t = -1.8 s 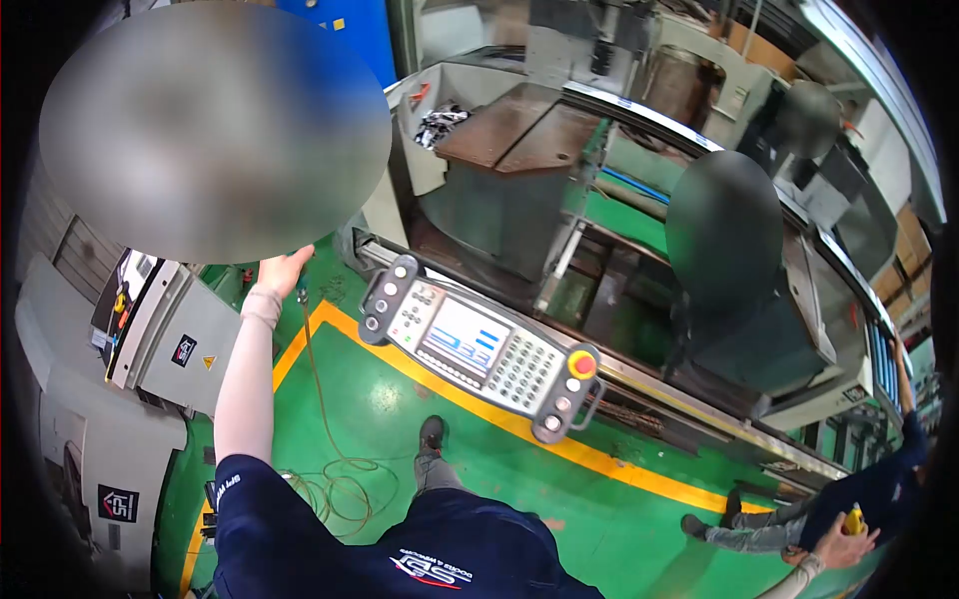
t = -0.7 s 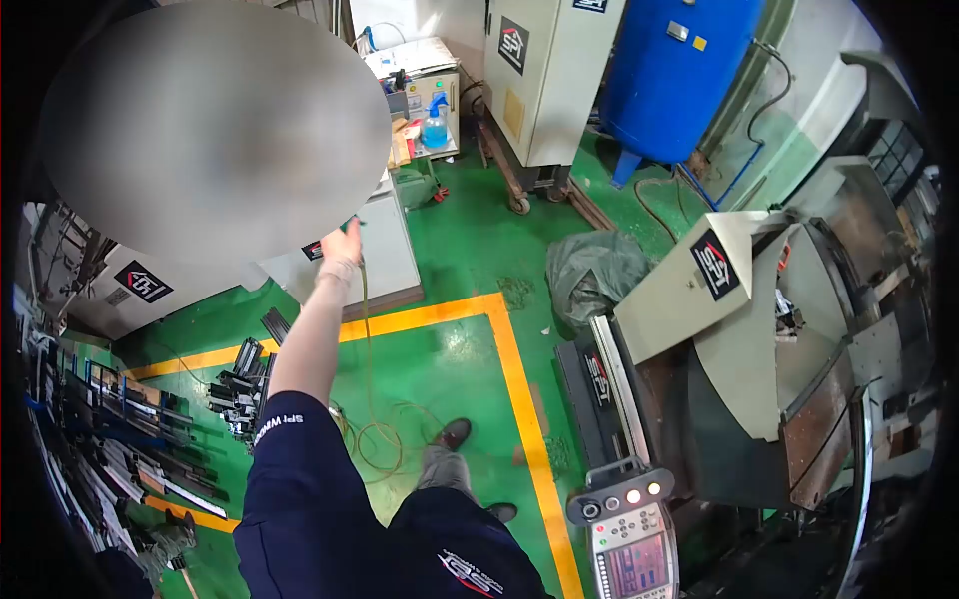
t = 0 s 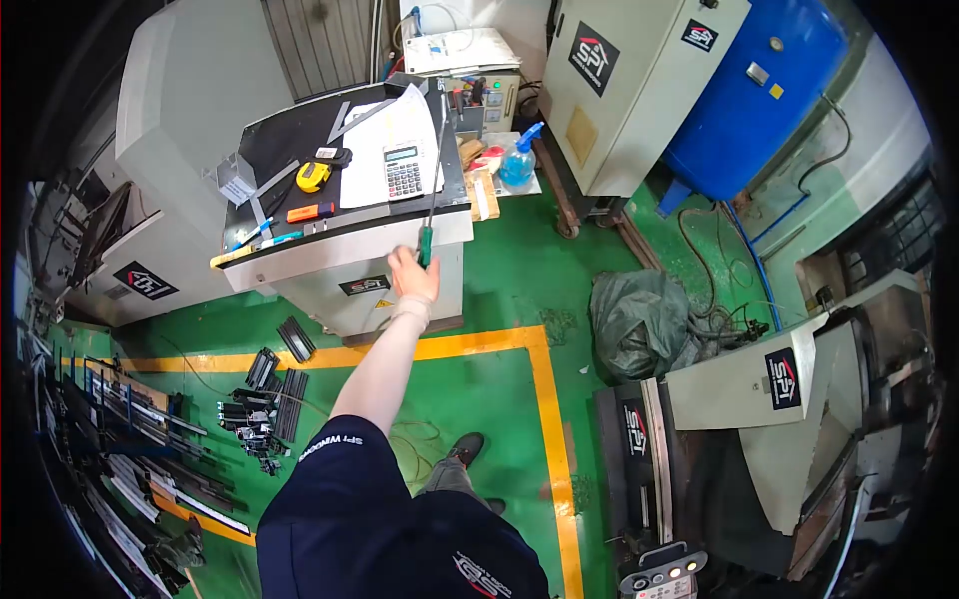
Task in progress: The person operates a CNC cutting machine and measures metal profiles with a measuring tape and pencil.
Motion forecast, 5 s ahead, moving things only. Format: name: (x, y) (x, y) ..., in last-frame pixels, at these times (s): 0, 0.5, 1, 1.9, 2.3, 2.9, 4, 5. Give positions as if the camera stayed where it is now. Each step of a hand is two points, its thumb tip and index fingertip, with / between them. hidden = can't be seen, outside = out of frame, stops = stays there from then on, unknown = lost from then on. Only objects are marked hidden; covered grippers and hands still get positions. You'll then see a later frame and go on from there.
left hand: (433, 260)/(410, 252) (465, 380)/(456, 369) (377, 125)/(377, 118) (390, 125)/(401, 117) (385, 129)/(397, 118) (378, 132)/(389, 119) (368, 139)/(384, 125) (387, 132)/(396, 121)
right hand: (581, 527)/(593, 520) (582, 524)/(594, 515) (519, 457)/(533, 453) (453, 466)/(464, 464) (452, 467)/(461, 465) (461, 469)/(467, 468) (460, 470)/(463, 470) (459, 468)/(460, 471)

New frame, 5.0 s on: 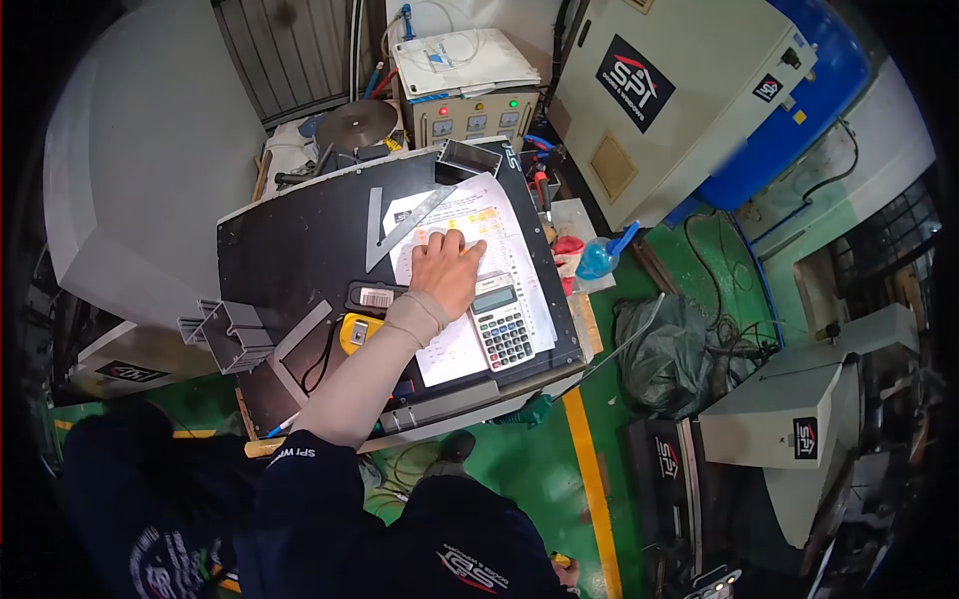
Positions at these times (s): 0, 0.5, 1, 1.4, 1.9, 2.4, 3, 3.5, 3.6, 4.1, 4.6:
left hand: (473, 269)/(481, 247) (459, 254)/(456, 246) unknown
right hand: (555, 556)/(551, 555) (575, 559)/(564, 558) unknown

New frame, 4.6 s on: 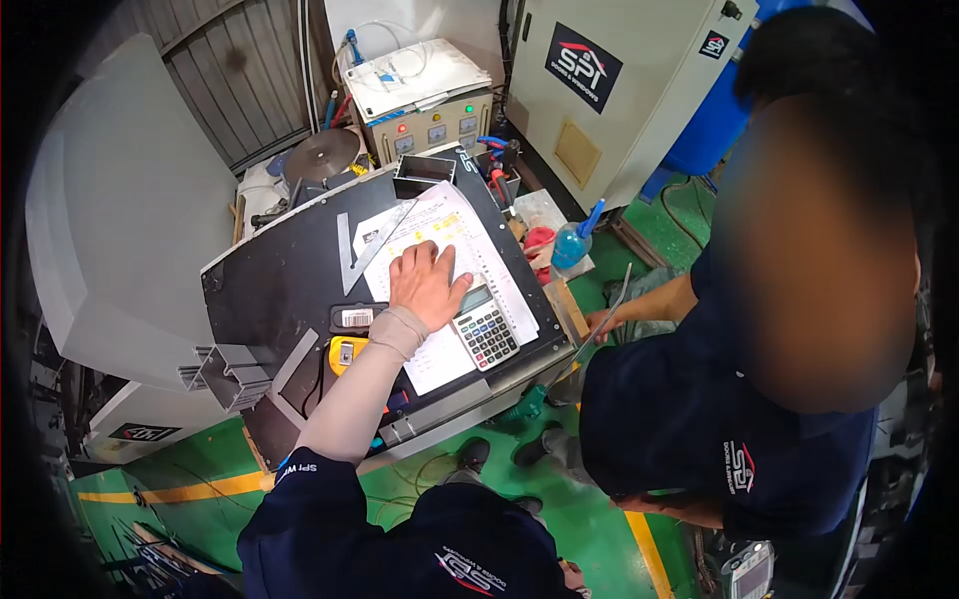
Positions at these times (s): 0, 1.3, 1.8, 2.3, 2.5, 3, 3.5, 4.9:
left hand: (466, 280)/(450, 250) (471, 276)/(456, 247) (464, 275)/(454, 251) (438, 267)/(443, 249) (439, 267)/(444, 248) (442, 264)/(445, 246) (443, 262)/(446, 252) (481, 315)/(460, 277)
right hand: (557, 562)/(558, 561) (561, 559)/(563, 561) (562, 563)/(564, 568) (559, 565)/(562, 571) (559, 567)/(561, 574) (560, 565)/(560, 566) (561, 562)/(562, 565) outside

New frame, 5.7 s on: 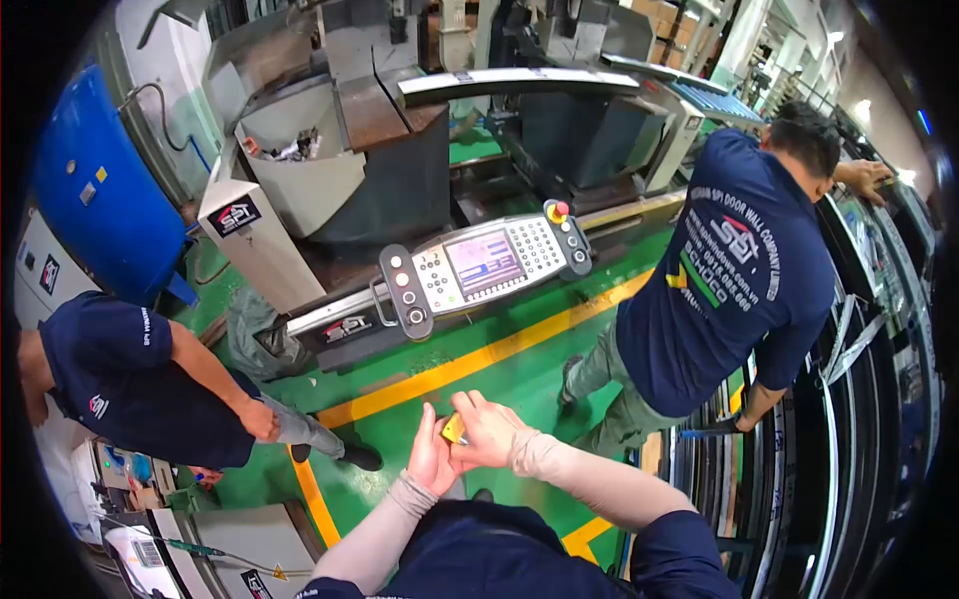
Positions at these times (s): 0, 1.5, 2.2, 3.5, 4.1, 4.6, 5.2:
yellow tape measure: (453, 430) (589, 257) (563, 282) (615, 147) (624, 99) (651, 114) (680, 121)
CNC control panel with screen and keypad: (487, 265) (484, 276) (419, 338) (430, 337) stops
left hand: (432, 410)/(470, 412) (464, 289)/(468, 287) (396, 351)/(399, 336) (605, 149)/(597, 150) (406, 116)/(394, 126) (410, 116)/(387, 117) (492, 105)/(467, 104)
right hand: (457, 444)/(461, 398) (578, 243)/(574, 253) (561, 269)/(551, 273) (617, 153)/(606, 132) (621, 107)/(619, 98) (655, 105)/(652, 103) (682, 115)/(680, 114)

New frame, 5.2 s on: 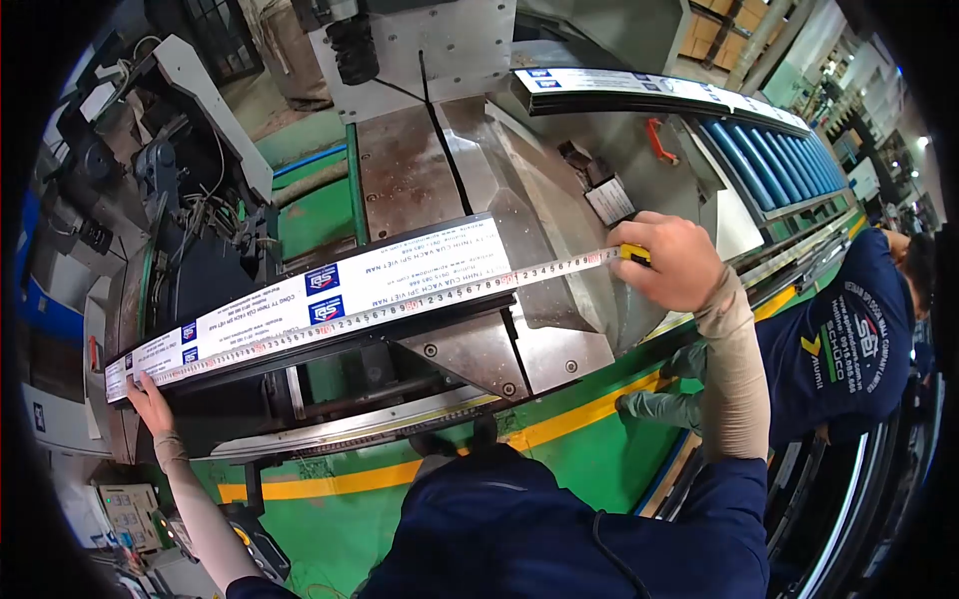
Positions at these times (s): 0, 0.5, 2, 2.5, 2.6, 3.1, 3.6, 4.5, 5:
yellow tape measure: (634, 255) (631, 255) (633, 259) (628, 256) (616, 260) (577, 239) (581, 209) (614, 189) (609, 195)
left hand: (141, 373)/(128, 373) (138, 378)/(128, 380) (138, 379)/(129, 381) (152, 402)/(145, 389) (149, 383)/(133, 384) (144, 356)/(127, 362) (144, 338)/(130, 347) (141, 339)/(128, 343) (136, 341)/(131, 343)
right hand: (624, 262)/(622, 248) (620, 252)/(623, 248) (618, 249)/(616, 244) (624, 254)/(620, 245) (621, 252)/(619, 246) (603, 229)/(602, 224) (601, 200)/(601, 198) (594, 179)/(593, 174) (587, 185)/(587, 179)

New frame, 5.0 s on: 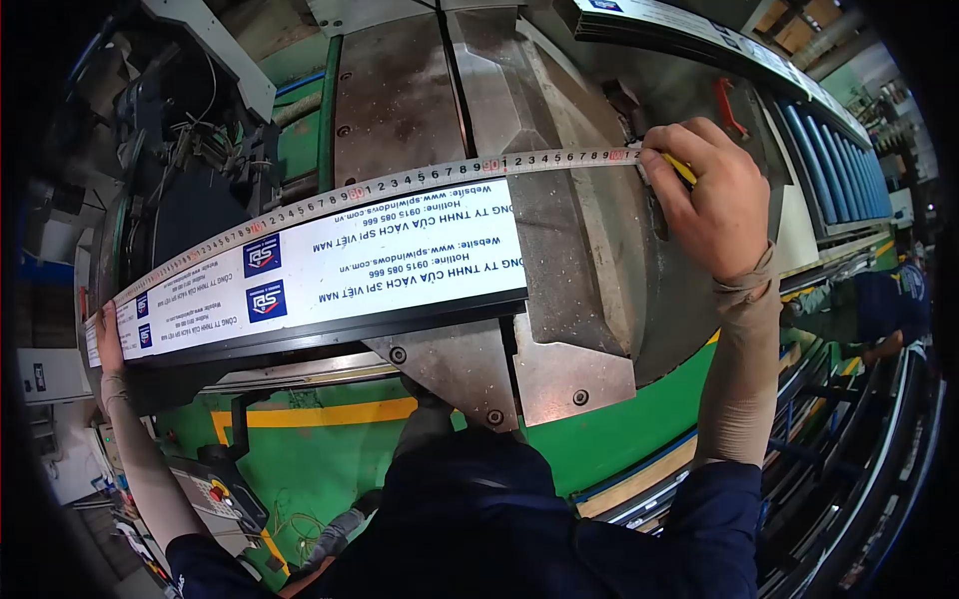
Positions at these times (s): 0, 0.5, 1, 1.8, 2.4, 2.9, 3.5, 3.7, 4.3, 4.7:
yellow tape measure: (673, 166) (670, 164) (670, 163) (671, 166) (671, 165) (642, 168) (642, 282) (640, 327) (675, 380) (702, 276)
left hand: (106, 306)/(105, 305) (107, 306)/(103, 306) (106, 306)/(105, 305) (106, 304)/(106, 301) (106, 305)/(106, 303) (108, 307)/(100, 298) (106, 355)/(106, 352) (108, 363)/(108, 360) (115, 371)/(109, 362) (111, 362)/(112, 355)
right hand: (657, 156)/(658, 146) (652, 152)/(653, 144) (651, 150)/(653, 141) (655, 153)/(655, 142) (654, 151)/(654, 145) (668, 152)/(668, 148) (675, 219)/(682, 210) (675, 235)/(684, 230) (701, 275)/(705, 269) (710, 289)/(710, 275)

